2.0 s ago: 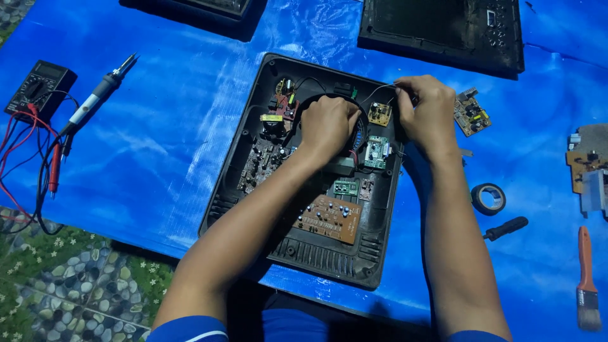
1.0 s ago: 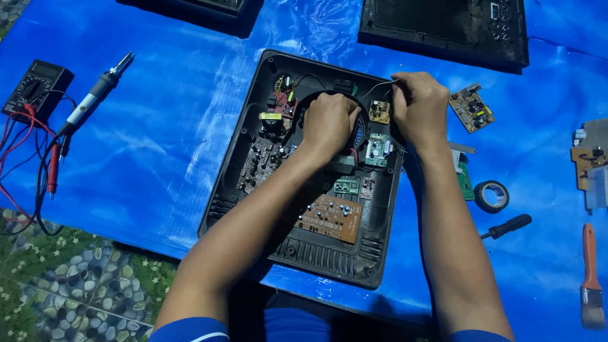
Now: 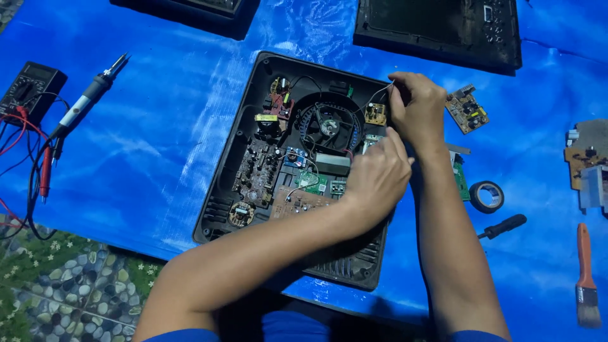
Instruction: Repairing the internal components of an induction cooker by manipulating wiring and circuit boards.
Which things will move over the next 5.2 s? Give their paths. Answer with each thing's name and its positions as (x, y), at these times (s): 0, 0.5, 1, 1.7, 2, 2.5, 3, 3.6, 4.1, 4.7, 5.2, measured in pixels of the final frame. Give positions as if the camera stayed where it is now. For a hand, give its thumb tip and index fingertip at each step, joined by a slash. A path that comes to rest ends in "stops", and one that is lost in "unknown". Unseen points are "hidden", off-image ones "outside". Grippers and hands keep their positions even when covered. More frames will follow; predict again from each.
thin white wire: (372, 96) (371, 94) (373, 94) (371, 88) (368, 84) (370, 90) (371, 91) (375, 93) (382, 96) (385, 104) (389, 108)
left hand: (404, 153)/(385, 126) (403, 143)/(365, 127) (396, 138)/(366, 131) (373, 126)/(356, 123) (361, 140)/(350, 138) (392, 130)/(363, 125) (390, 127)/(359, 130) (390, 128)/(359, 124) (388, 130)/(359, 125) (388, 134)/(363, 134) (388, 134)/(362, 134)

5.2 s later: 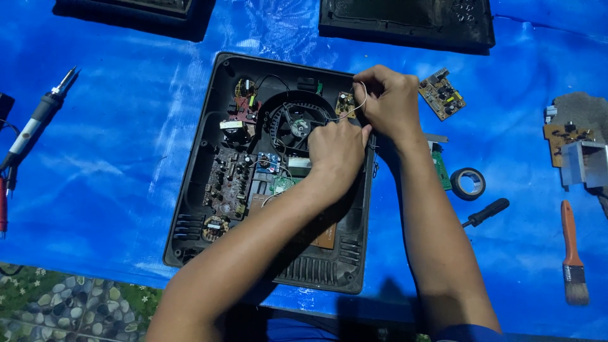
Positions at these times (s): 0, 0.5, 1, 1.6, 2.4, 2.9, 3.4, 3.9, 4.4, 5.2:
thin white wire: (363, 103) (363, 104) (369, 112) (371, 113) (373, 111) stops
right hand: (357, 82)/(355, 81) (357, 84)/(357, 82) (358, 94)/(359, 89) stops

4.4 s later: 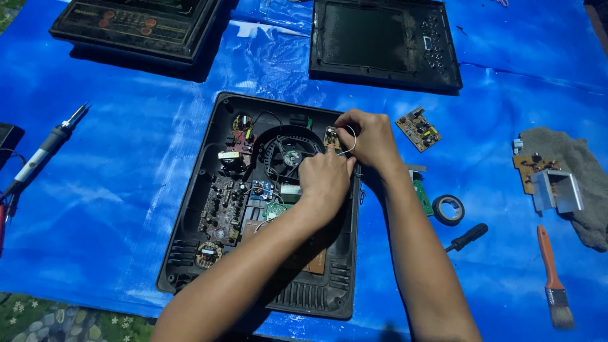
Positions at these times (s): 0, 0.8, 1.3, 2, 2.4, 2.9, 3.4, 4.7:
thin white wire: (354, 145) (357, 143) (358, 142) (351, 143) (352, 141) (332, 148) (330, 154) (356, 144)
left hand: (350, 161)/(329, 153) (352, 162)/(330, 158) (352, 163)/(329, 155) (329, 134)/(316, 133) (329, 131)/(331, 122) (309, 127)/(312, 124) (289, 123)/(295, 123) (318, 134)/(309, 129)
right hand: (342, 132)/(338, 126) (343, 131)/(339, 125) (345, 127)/(342, 122) (341, 123)/(340, 116) (335, 121)/(336, 113) (322, 129)/(325, 124) (326, 130)/(327, 127) (347, 134)/(339, 127)

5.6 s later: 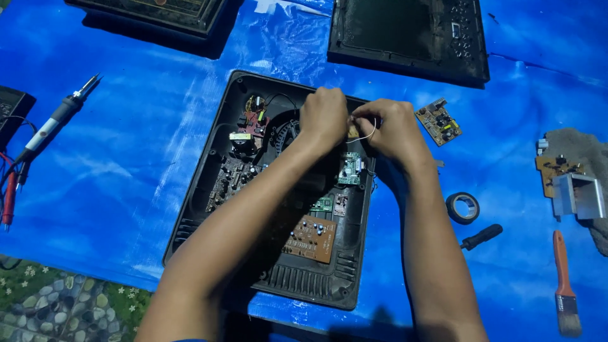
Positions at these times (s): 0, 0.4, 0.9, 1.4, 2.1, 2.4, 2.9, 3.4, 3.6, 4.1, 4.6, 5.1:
thin white wire: (373, 131) (377, 132) (374, 131) (373, 135) (373, 135) (368, 138) (369, 136) (364, 136) stops
small square yellow-brown circuit board: (351, 129) (347, 117) (346, 105) (343, 110) (339, 111) (340, 112) (343, 110) stops
left hand: (338, 113)/(336, 113) (336, 112)/(331, 119) (339, 114)/(340, 114) (338, 118)/(324, 104) (337, 117)/(330, 111) stops
right hand: (363, 121)/(356, 115) (369, 105)/(362, 103) (366, 104)/(358, 102) (364, 108)/(358, 104) (359, 103)/(354, 98) (351, 105)/(347, 102) (352, 101)/(350, 100) (351, 102)/(348, 101) stops

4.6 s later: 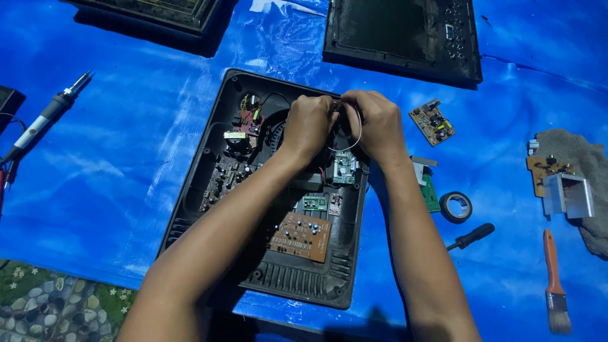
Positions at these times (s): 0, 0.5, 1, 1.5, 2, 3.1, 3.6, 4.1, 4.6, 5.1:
thin white wire: (360, 136) (358, 137) (356, 138) (358, 137) (358, 137) (347, 141) (355, 134) (361, 135) stops
left hand: (332, 112)/(330, 111) (332, 112)/(330, 111) (332, 112)/(330, 111) (332, 112)/(329, 111) (333, 113)/(330, 112) (335, 112)/(331, 112) (336, 116)/(323, 90) (332, 112)/(329, 99) stops

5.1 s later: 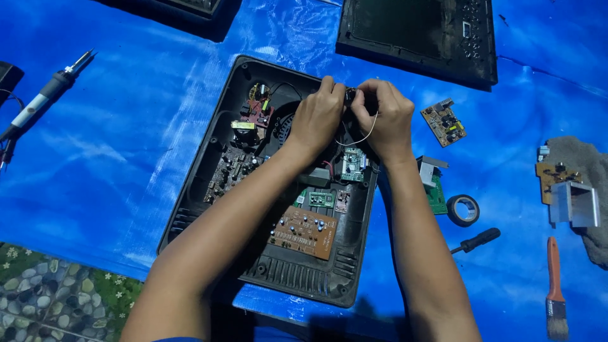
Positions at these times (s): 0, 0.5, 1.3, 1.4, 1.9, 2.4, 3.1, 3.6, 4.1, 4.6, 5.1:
right hand: (362, 90)/(361, 92) (360, 90)/(360, 92) (361, 92)/(362, 93) (361, 92)/(362, 92) (361, 93)/(361, 93) (358, 92)/(357, 93) (354, 93)/(353, 93) (354, 94)/(358, 77) (358, 93)/(355, 92) stops

